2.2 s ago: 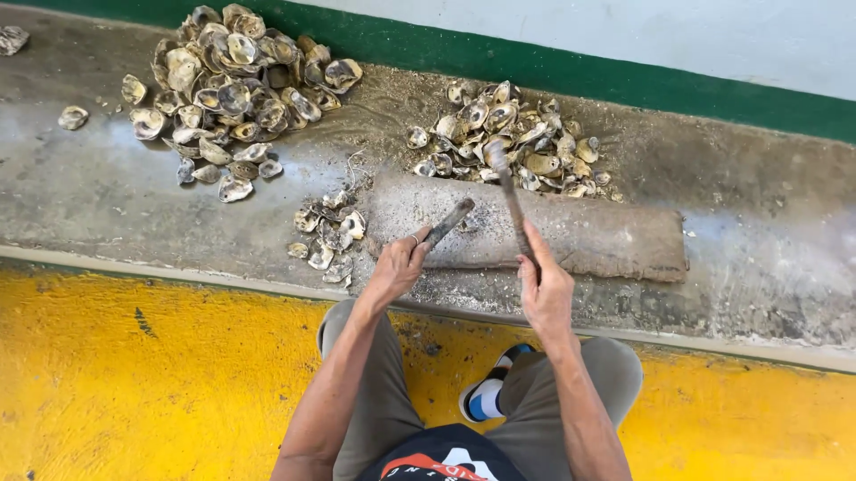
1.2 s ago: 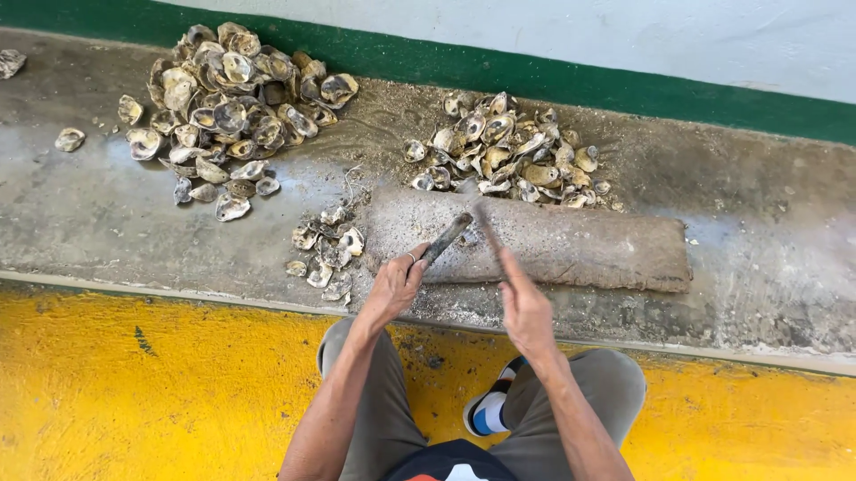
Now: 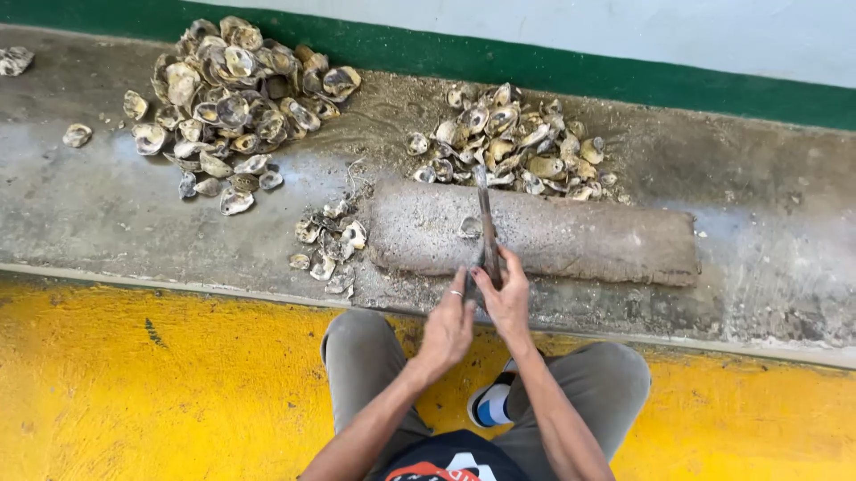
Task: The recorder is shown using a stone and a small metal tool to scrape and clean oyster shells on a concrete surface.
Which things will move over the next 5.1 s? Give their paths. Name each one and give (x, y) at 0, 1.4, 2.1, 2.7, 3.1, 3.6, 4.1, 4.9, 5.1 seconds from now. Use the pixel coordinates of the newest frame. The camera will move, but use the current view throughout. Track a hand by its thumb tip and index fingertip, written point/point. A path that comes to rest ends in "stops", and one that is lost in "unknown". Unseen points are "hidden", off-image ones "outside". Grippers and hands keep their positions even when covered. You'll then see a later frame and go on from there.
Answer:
rusty metal striking bar: (488, 227) (556, 242) (521, 235) (523, 237) (532, 237) (527, 233) (505, 230) (521, 263) (521, 264)
gray-handled punch tool: (472, 283) (527, 304) (520, 297) (519, 297) (524, 299) (523, 311) (489, 292) (437, 250) (435, 250)
small gray pointed oyster shell: (469, 228) (418, 226) (401, 179) (336, 132) stops
small white oyster shell: (424, 174) (424, 174) (424, 174) (424, 167) (461, 189) (462, 239) (470, 238) stops
left hand: (470, 299)/(459, 267) (418, 234)/(411, 211) (398, 172)/(400, 168) (438, 178)/(422, 171) (445, 202)/(449, 197) (442, 240)/(444, 234) (484, 298)/(483, 276) (425, 263)/(426, 246) (424, 261)/(425, 247)
right hand: (477, 272)/(495, 248) (526, 287)/(556, 262) (508, 286)/(527, 253) (508, 286)/(527, 255) (516, 286)/(534, 258) (517, 288)/(526, 260) (483, 284)/(504, 255) (515, 298)/(519, 283) (515, 300)/(519, 284)

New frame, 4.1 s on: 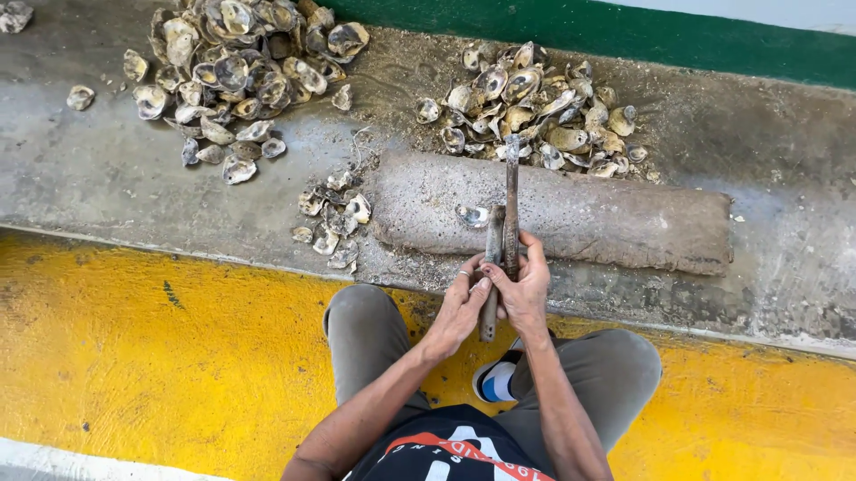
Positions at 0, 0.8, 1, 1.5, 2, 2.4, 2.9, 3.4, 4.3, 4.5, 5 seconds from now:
rusty metal striking bar: (512, 207) (530, 242) (531, 242) (518, 221) (495, 226) (522, 192) (485, 221) (521, 206) (522, 181) (513, 189) (522, 200)
gray-handled punch tool: (492, 273) (440, 227) (438, 228) (443, 227) (443, 222) (439, 220) (439, 221) (455, 236) (467, 233) stops
small white oyster shell: (473, 215) (473, 215) (473, 215) (473, 215) (473, 215) (473, 215) (473, 215) (488, 221) (500, 216) stops
left hand: (487, 278)/(488, 255) (426, 241)/(429, 223) (425, 239)/(429, 224) (433, 235)/(434, 219) (431, 229)/(432, 214) (428, 227)/(432, 214) (429, 229)/(433, 215) (442, 247)/(447, 232) (455, 247)/(455, 229) stops
right hand: (486, 264)/(511, 233) (522, 278)/(528, 262) (522, 280)/(528, 263) (525, 272)/(538, 237) (504, 266)/(511, 228) (526, 254)/(541, 222) (499, 262)/(502, 225) (511, 243)/(520, 217) (510, 223)/(528, 195) (505, 228)/(521, 200) (516, 242)/(529, 215)

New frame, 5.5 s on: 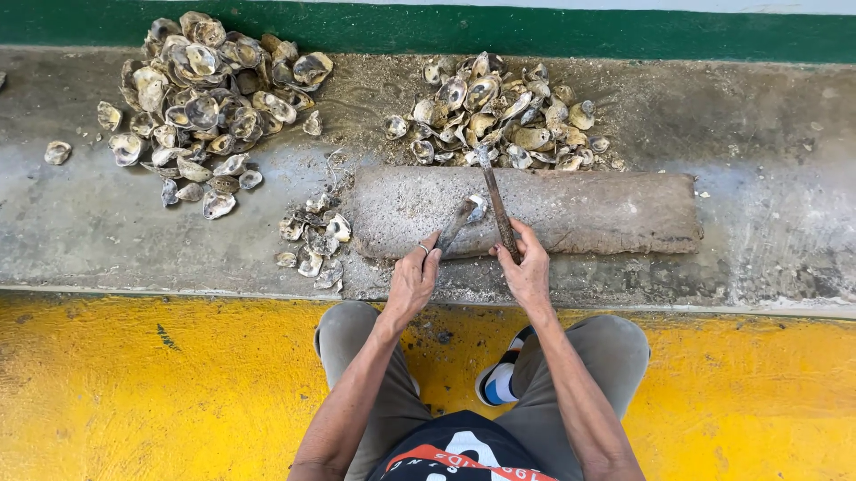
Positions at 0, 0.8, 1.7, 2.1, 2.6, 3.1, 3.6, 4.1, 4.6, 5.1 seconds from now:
rusty metal striking bar: (498, 206) (480, 216) (512, 171) (510, 170) (507, 182) (489, 202) (501, 205) (505, 210) (518, 198) (522, 220)
gray-handled punch tool: (447, 235) (445, 221) (446, 218) (447, 212) (448, 221) (466, 243) (484, 268) (486, 285) (494, 277) (507, 280)
small white oyster shell: (476, 207) (476, 207) (476, 207) (476, 207) (476, 207) (476, 207) (476, 207) (465, 222) (444, 212) (410, 229)
left hand: (437, 249)/(436, 231) (437, 223)/(438, 214) (440, 220)/(440, 213) (441, 224)/(439, 212) (441, 223)/(441, 218) (459, 253)/(458, 238) (462, 235)/(443, 204) (468, 232)/(466, 204) (442, 223)/(438, 196) (405, 218)/(408, 213)
right hand: (499, 248)/(510, 219) (496, 255)/(498, 221) (529, 235)/(536, 200) (531, 229)/(537, 188) (522, 241)/(528, 205) (478, 244)/(496, 218) (485, 249)/(499, 221) (484, 266)/(501, 234) (494, 261)/(515, 227) (503, 261)/(517, 242)

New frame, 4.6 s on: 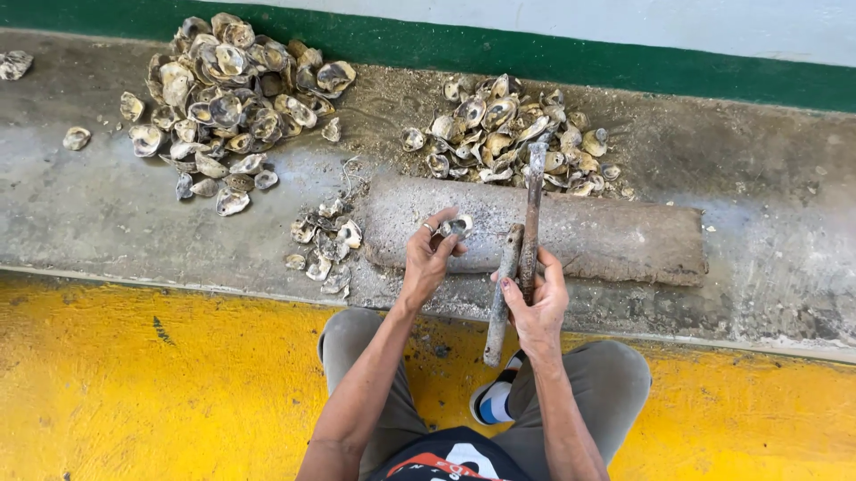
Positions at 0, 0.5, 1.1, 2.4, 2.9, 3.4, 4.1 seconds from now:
rusty metal striking bar: (532, 220) (532, 241) (527, 234) (528, 238) (530, 243) (551, 250) (489, 234)
gray-handled punch tool: (503, 295) (513, 300) (508, 295) (507, 298) (508, 300) (526, 313) (501, 292)
small white oyster shell: (457, 227) (421, 241) (360, 134) hidden hidden hidden hidden
dark brownish oyster shell: (437, 164) (437, 164) (437, 164) (468, 197) (481, 226) (486, 239) (478, 239)
left hand: (454, 238)/(452, 212) (417, 230)/(421, 225) (379, 135)/(376, 126) (469, 208)/(468, 195) (478, 236)/(474, 214) (479, 233)/(481, 226) (475, 235)/(476, 229)
right hand: (505, 280)/(528, 248) (510, 280)/(525, 263) (506, 277)/(524, 258) (506, 281)/(526, 260) (507, 283)/(527, 262) (523, 296)/(555, 270) (490, 282)/(509, 249)

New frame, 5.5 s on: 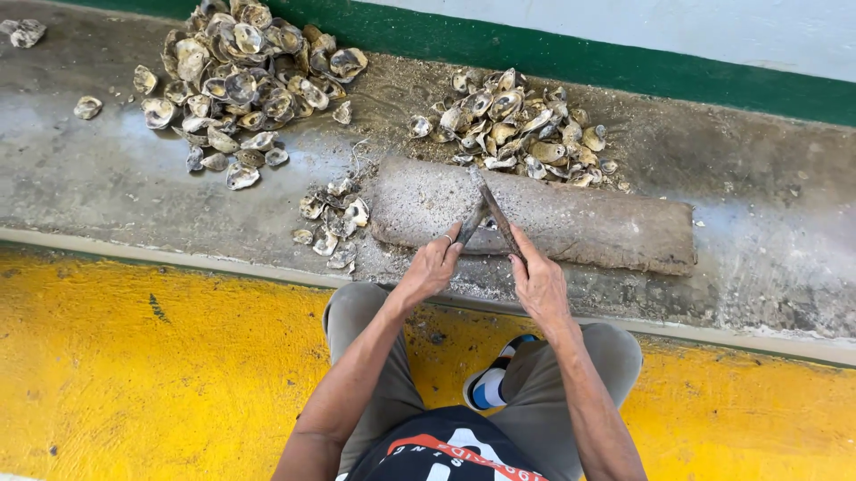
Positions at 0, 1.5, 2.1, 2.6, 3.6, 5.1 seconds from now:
rusty metal striking bar: (500, 220) (529, 188) (500, 222) (541, 185) (494, 218) (493, 218)
gray-handled punch tool: (461, 238) (463, 227) (463, 228) (465, 228) (462, 229) (480, 257)
left hand: (457, 242)/(456, 223) (458, 236)/(457, 222) (460, 233)/(455, 216) (460, 235)/(456, 219) (458, 234)/(452, 221) (474, 284)/(465, 256)
right hand: (512, 258)/(515, 222) (532, 246)/(549, 205) (505, 266)/(514, 228) (531, 246)/(555, 210) (504, 262)/(506, 223) (477, 257)/(492, 244)

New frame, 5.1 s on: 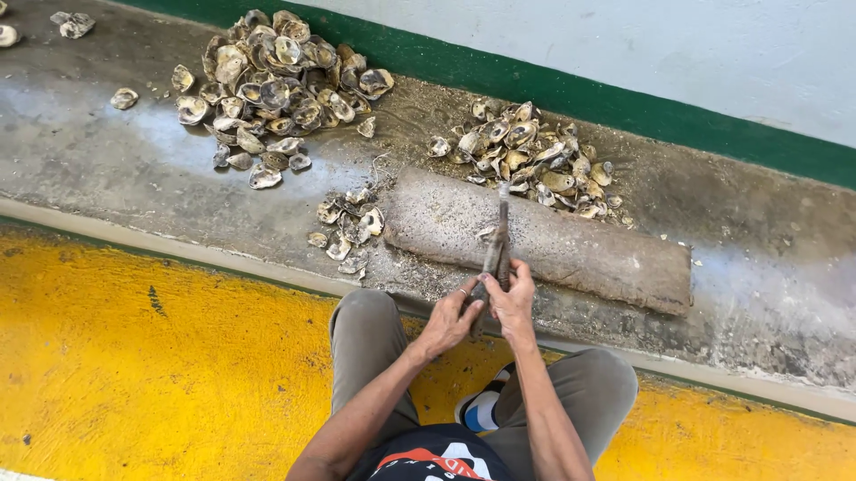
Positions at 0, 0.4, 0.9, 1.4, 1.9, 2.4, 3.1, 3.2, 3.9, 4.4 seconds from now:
rusty metal striking bar: (503, 240) (511, 249) (524, 239) (556, 230) (534, 233) (523, 229) (521, 228) (521, 229) (519, 231) (526, 237)
gray-handled punch tool: (487, 277) (497, 302) (503, 309) (517, 301) (517, 278) (507, 273) (503, 270) (503, 271) (501, 273) (509, 277)
dark brownish oyster shell: (487, 235) (487, 235) (492, 244) (458, 237) (439, 242) (384, 190) (330, 139) stops
round gray-white oyster shell: (439, 146) (439, 146) (439, 146) (439, 146) (439, 146) (439, 146) (439, 146) (444, 148) (461, 172) (486, 247)
left hand: (479, 302)/(472, 275) (485, 262)/(482, 217) (490, 254)/(489, 228) (458, 240)/(459, 222) (440, 238)/(446, 220) (388, 189)/(385, 179) (431, 151)/(438, 125) (429, 157)/(441, 125) (457, 179)/(460, 174) (481, 239)/(480, 233)
right hand: (484, 276)/(500, 265) (501, 289)/(506, 273) (505, 295)/(515, 275) (515, 293)/(535, 272) (509, 276)/(537, 258) (502, 268)/(526, 252) (499, 266)/(523, 251) (499, 266)/(523, 250) (497, 268)/(520, 253) (506, 271)/(527, 255)

